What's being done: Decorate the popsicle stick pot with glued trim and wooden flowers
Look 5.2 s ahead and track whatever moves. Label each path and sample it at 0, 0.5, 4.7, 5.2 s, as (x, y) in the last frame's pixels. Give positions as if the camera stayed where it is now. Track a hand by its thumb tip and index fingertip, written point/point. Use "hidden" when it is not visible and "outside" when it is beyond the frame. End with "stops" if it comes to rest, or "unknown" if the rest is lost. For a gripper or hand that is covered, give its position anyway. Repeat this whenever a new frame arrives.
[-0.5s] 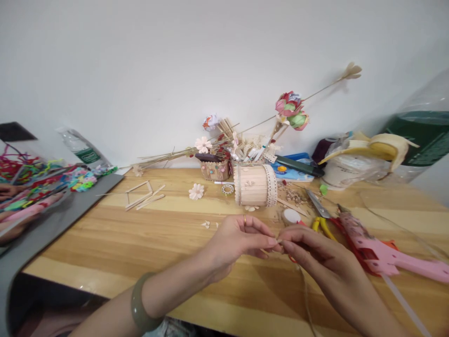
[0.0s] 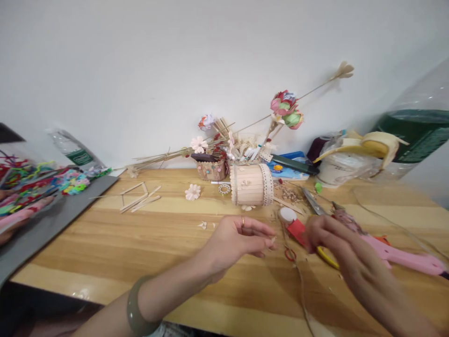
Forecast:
red and yellow handled scissors: (321, 215) (325, 221) (417, 238) (350, 265)
small wooden petal piece: (274, 242) (276, 235) (339, 252) (328, 220)
left hand: (277, 242)/(275, 235) (281, 235)/(273, 233) (360, 255)/(338, 255) (333, 219)/(321, 219)
right hand: (313, 225)/(313, 251) (343, 248)/(331, 252) (336, 247)/(360, 230) (345, 293)/(327, 273)

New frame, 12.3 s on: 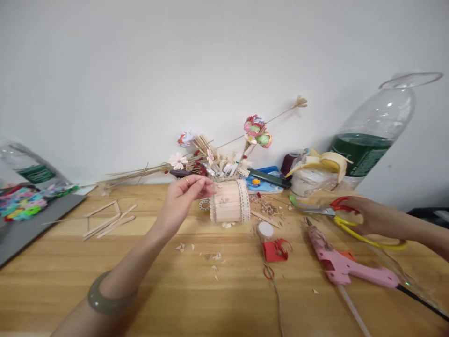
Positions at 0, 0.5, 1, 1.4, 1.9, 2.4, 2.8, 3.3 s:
popsicle stick pot with lace trim: (229, 201) (229, 201) (229, 201) (229, 201) (229, 199) (231, 200) (236, 201) (239, 199)
red and yellow handled scissors: (337, 213) (323, 213) (301, 214) stops
small wooden petal piece: hidden hidden hidden hidden (221, 254) (236, 222) (237, 210) (239, 207)
left hand: (207, 178)/(212, 184) (206, 185)/(208, 190) (204, 187)/(206, 190) (200, 200)/(206, 190) (201, 204)/(205, 190) (223, 216)/(227, 203) (235, 219)/(239, 196) (239, 218)/(236, 197)

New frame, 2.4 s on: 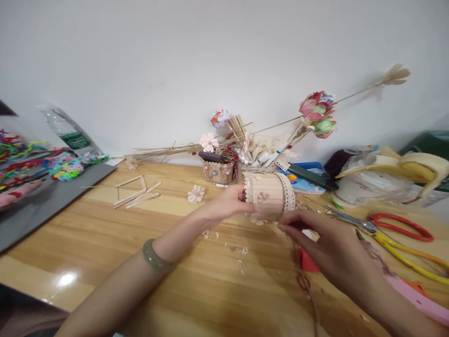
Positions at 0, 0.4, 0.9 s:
popsicle stick pot with lace trim: (268, 196) (280, 199) (288, 198)
small wooden petal piece: (279, 224) (289, 212) (296, 210)
left hand: (262, 214)/(266, 200) (288, 223)/(291, 196) (303, 226)/(292, 197)
right hand: (281, 226)/(280, 230) (299, 212)/(297, 214) (310, 212)/(305, 210)

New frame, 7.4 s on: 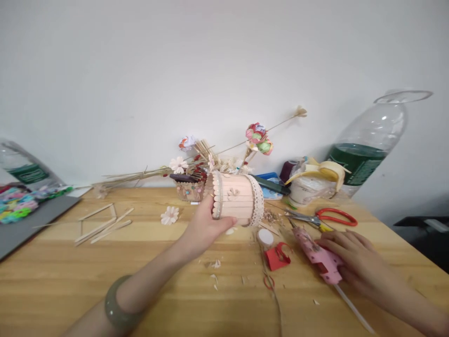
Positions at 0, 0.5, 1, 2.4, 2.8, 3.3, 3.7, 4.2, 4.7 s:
popsicle stick pot with lace trim: (236, 198) (231, 200) (229, 200) (237, 202) (242, 206) (244, 211) (247, 212) (248, 216) (248, 219)
pink hot glue gun: (323, 259) (303, 260) (351, 278) stops
small wooden petal piece: hidden hidden hidden (260, 229) (263, 228) (257, 220) (260, 219) (253, 227) (252, 224)
left hand: (239, 216)/(230, 193) (234, 215)/(230, 190) (233, 215)/(230, 191) (243, 221)/(235, 200) (248, 227)/(240, 206) (255, 236)/(247, 207) (256, 242)/(250, 208) (261, 248)/(257, 212) (259, 249)/(258, 216)
right hand: (335, 261)/(313, 246) (312, 251)/(308, 241) (245, 273)/(240, 284) (261, 230)/(261, 230) (269, 229)/(264, 226) (269, 221)/(261, 220) (272, 220)/(265, 220) (268, 223)/(258, 229) (269, 225)/(256, 229)

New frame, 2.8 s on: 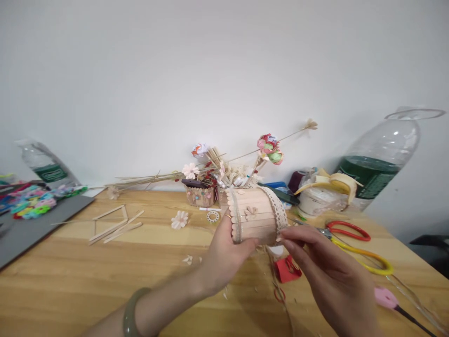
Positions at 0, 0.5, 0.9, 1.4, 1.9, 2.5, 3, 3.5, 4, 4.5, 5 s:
popsicle stick pot with lace trim: (255, 215) (259, 220) (262, 222) (263, 226) (263, 228) (264, 228) (264, 229) (263, 229) (263, 229) stops
small wooden petal piece: (279, 238) (272, 230) (276, 230) (269, 237) (269, 234) (271, 235) (272, 235) (269, 237) (272, 228) (269, 234) (269, 235)
left hand: (263, 236)/(253, 215) (270, 245)/(261, 216) (271, 252)/(265, 218) (278, 258)/(272, 222) (275, 259)/(273, 226) (277, 263)/(276, 222) (277, 262)/(276, 222) (275, 262)/(275, 223) (274, 259)/(273, 221) (280, 254)/(273, 232) (280, 256)/(275, 229)
right hand: (285, 240)/(279, 236) (284, 231)/(277, 231) (288, 230)/(281, 231) (284, 233)/(274, 238) (285, 236)/(273, 239) (292, 235)/(277, 236) (290, 236)/(276, 236) (286, 236)/(275, 240) (292, 233)/(272, 225) (287, 250)/(270, 236) (287, 249)/(275, 238)

